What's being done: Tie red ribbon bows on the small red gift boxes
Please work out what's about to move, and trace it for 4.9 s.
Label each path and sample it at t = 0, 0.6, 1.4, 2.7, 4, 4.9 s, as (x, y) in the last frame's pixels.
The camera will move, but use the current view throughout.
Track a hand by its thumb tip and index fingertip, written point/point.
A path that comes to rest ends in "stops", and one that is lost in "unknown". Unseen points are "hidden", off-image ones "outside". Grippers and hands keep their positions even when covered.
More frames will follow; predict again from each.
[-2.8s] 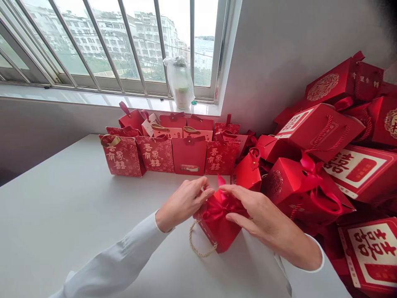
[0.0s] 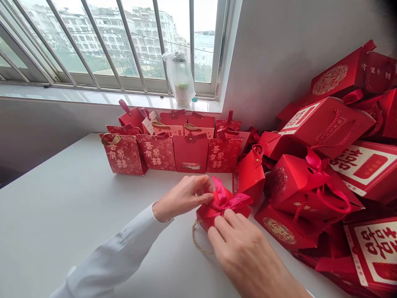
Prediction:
small red gift box with ribbon bow and gold rope handles: (221, 212) (218, 217) (223, 225) stops
left hand: (213, 197)/(210, 200) (210, 195)/(207, 200) (214, 202)/(213, 205) (218, 208)/(207, 207) (215, 215)/(218, 215) (205, 209)/(215, 216)
right hand: (219, 232)/(218, 244) (218, 240)/(230, 258) (229, 209)/(225, 217) (254, 204)/(239, 203) (233, 215)/(227, 215) (243, 214)/(232, 208)

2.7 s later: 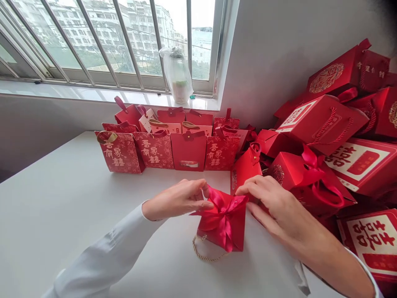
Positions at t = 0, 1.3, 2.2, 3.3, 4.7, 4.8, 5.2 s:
left hand: (216, 205)/(206, 204) (213, 212)/(216, 212) (203, 207)/(213, 213) (208, 209)/(210, 222) (208, 220)/(190, 231) (208, 221)/(189, 227) (206, 218)/(188, 220)
right hand: (252, 200)/(237, 200) (231, 212)/(225, 212) (241, 211)/(230, 205) (256, 193)/(244, 199) (230, 212)/(227, 217) stops

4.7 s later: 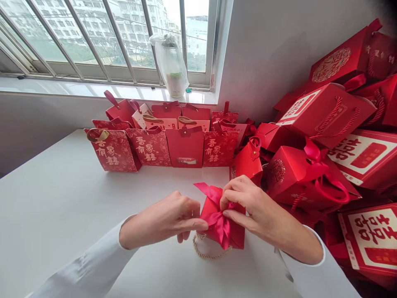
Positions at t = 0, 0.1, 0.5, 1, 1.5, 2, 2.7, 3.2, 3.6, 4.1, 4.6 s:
small red gift box with ribbon bow and gold rope handles: (223, 220) (223, 220) (221, 219) (221, 220) (220, 220) (225, 224) (225, 225) (221, 233) (218, 235) outside hidden
left hand: (207, 219)/(188, 231) (207, 220)/(187, 227) (204, 217)/(185, 219) (203, 218)/(184, 221) (207, 220)/(186, 227) (227, 214)/(227, 221) (241, 190)/(238, 194) (196, 204)/(192, 208) (197, 236)/(194, 226) (144, 230)/(149, 206) unknown
right hand: (229, 209)/(226, 215) (228, 210)/(225, 216) (227, 210)/(224, 215) (227, 209)/(224, 214) (235, 245)/(228, 235) (240, 248)/(227, 244) (244, 246)/(242, 233) (251, 236)/(246, 221) (240, 236)/(237, 225) (324, 254)/(300, 233) (315, 210)/(285, 200)

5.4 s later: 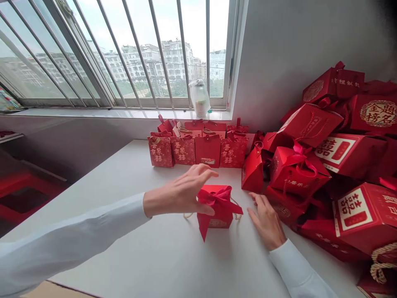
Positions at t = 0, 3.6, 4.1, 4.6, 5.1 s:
small red gift box with long-looped ribbon bow: (297, 172) (297, 172) (292, 162) (246, 173) (220, 188)
right hand: (249, 207)/(246, 198) (249, 211)/(243, 208) (243, 204)/(242, 206) (251, 210)/(244, 209) (250, 202)/(246, 197)

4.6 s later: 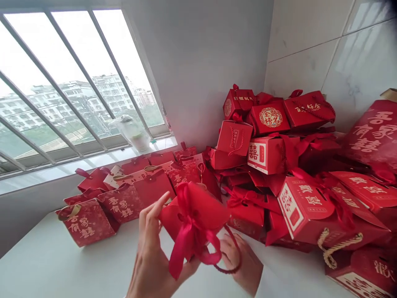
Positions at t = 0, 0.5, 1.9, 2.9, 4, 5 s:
small red gift box with long-looped ribbon bow: (195, 222) (185, 242) (208, 246) (207, 247) (207, 251) (207, 251)
left hand: (198, 242)/(169, 193) (191, 258)/(160, 226) (181, 269)/(196, 273) (189, 286)/(196, 279) (173, 232)/(175, 237) (171, 228)/(172, 221)
right hand: (226, 249)/(219, 254) (219, 244)/(216, 237) (212, 244)/(198, 244) (202, 256)/(197, 241) (197, 265)/(195, 249) (196, 271)/(193, 256)

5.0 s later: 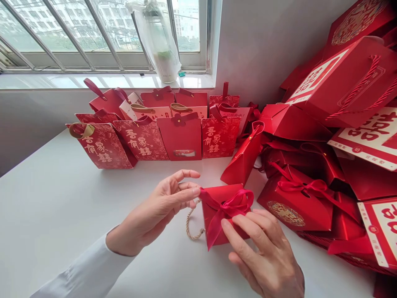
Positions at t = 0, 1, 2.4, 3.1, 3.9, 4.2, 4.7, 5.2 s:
small red gift box with long-looped ribbon bow: (226, 214) (225, 214) (217, 216) (217, 214) (217, 215) (218, 216) (218, 213) (222, 212)
left hand: (203, 187)/(201, 177) (205, 197)/(202, 210) (205, 186)/(205, 196) (203, 182)/(201, 191) (206, 192)/(201, 197) (206, 194)/(199, 204) (201, 186)/(196, 192) (198, 181)/(202, 173)
right hand: (237, 253)/(224, 225) (235, 254)/(223, 225) (214, 205)/(213, 205) (218, 201)/(217, 205) (219, 201)/(219, 206) (220, 201)/(220, 205) (219, 201)/(218, 205) (251, 185)/(244, 185)

